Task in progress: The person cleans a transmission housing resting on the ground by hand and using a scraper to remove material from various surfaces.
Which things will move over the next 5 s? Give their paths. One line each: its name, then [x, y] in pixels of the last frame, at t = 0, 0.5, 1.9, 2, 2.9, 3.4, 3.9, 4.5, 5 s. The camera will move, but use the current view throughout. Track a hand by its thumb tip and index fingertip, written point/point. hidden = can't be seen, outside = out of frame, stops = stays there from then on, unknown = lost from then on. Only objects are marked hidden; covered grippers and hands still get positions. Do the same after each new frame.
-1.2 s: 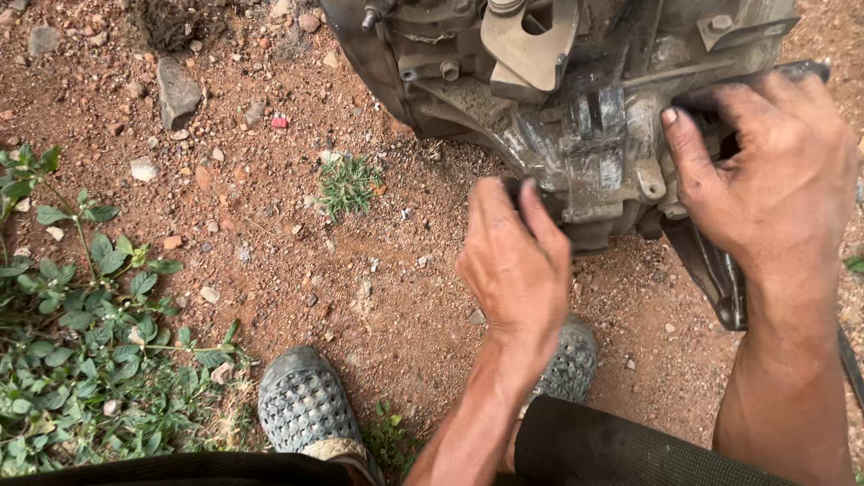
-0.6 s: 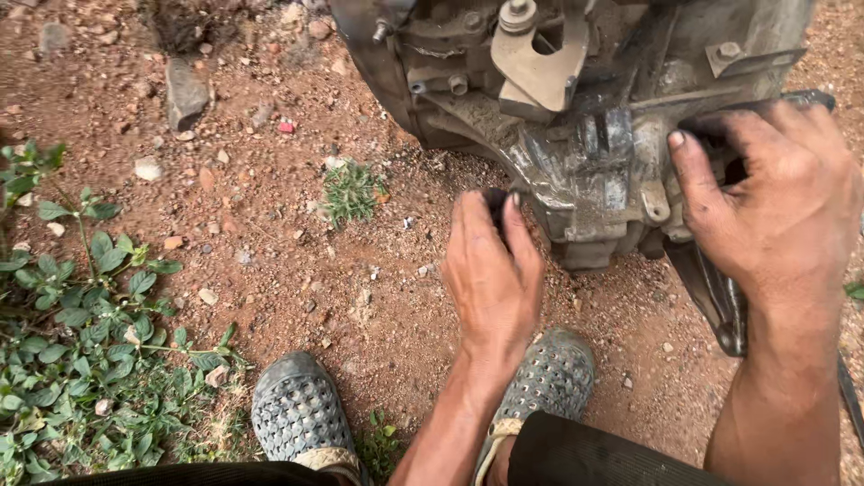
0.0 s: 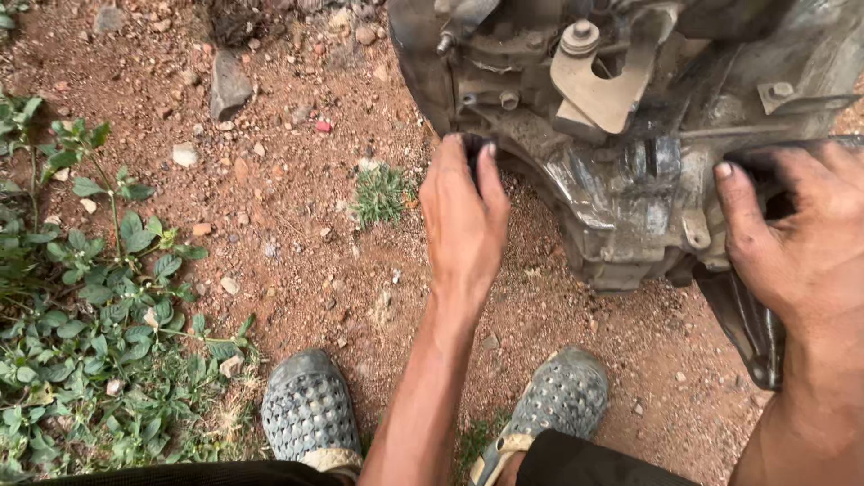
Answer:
flat metal scraper blade: [474, 144] [467, 115] [523, 127] [509, 143] [516, 146] [525, 112] [522, 144] [549, 188] [579, 211]
left hand: [483, 151]/[486, 155] [466, 123]/[470, 127] [522, 132]/[523, 137] [505, 135]/[507, 147] [511, 149]/[508, 165] [508, 119]/[503, 132] [524, 145]/[509, 164] [541, 194]/[542, 210] [582, 219]/[572, 239]

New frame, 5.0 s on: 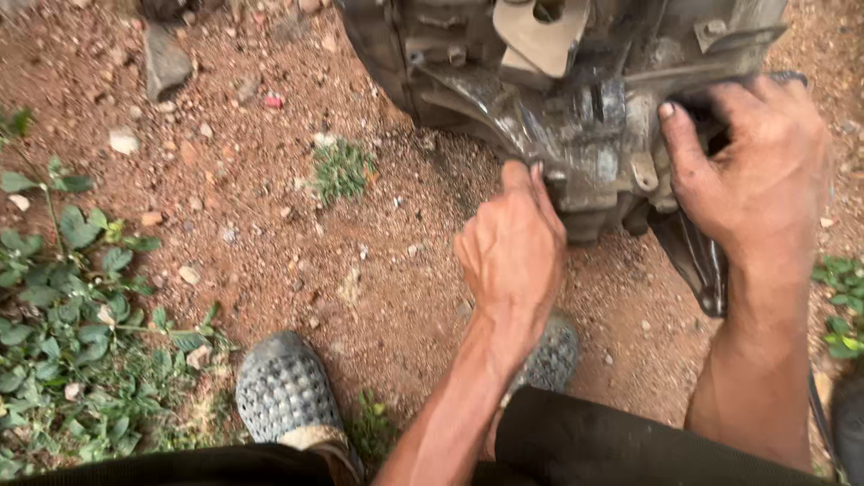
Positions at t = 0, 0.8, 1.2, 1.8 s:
flat metal scraper blade: [540, 169] [649, 161] [637, 110] [601, 134]
left hand: [543, 176]/[536, 198] [631, 152]/[645, 129] [576, 155]/[578, 110] [564, 149]/[576, 134]
right hand: [672, 124]/[693, 111] [662, 207]/[660, 169] [665, 137]/[661, 120] [609, 154]/[608, 137]

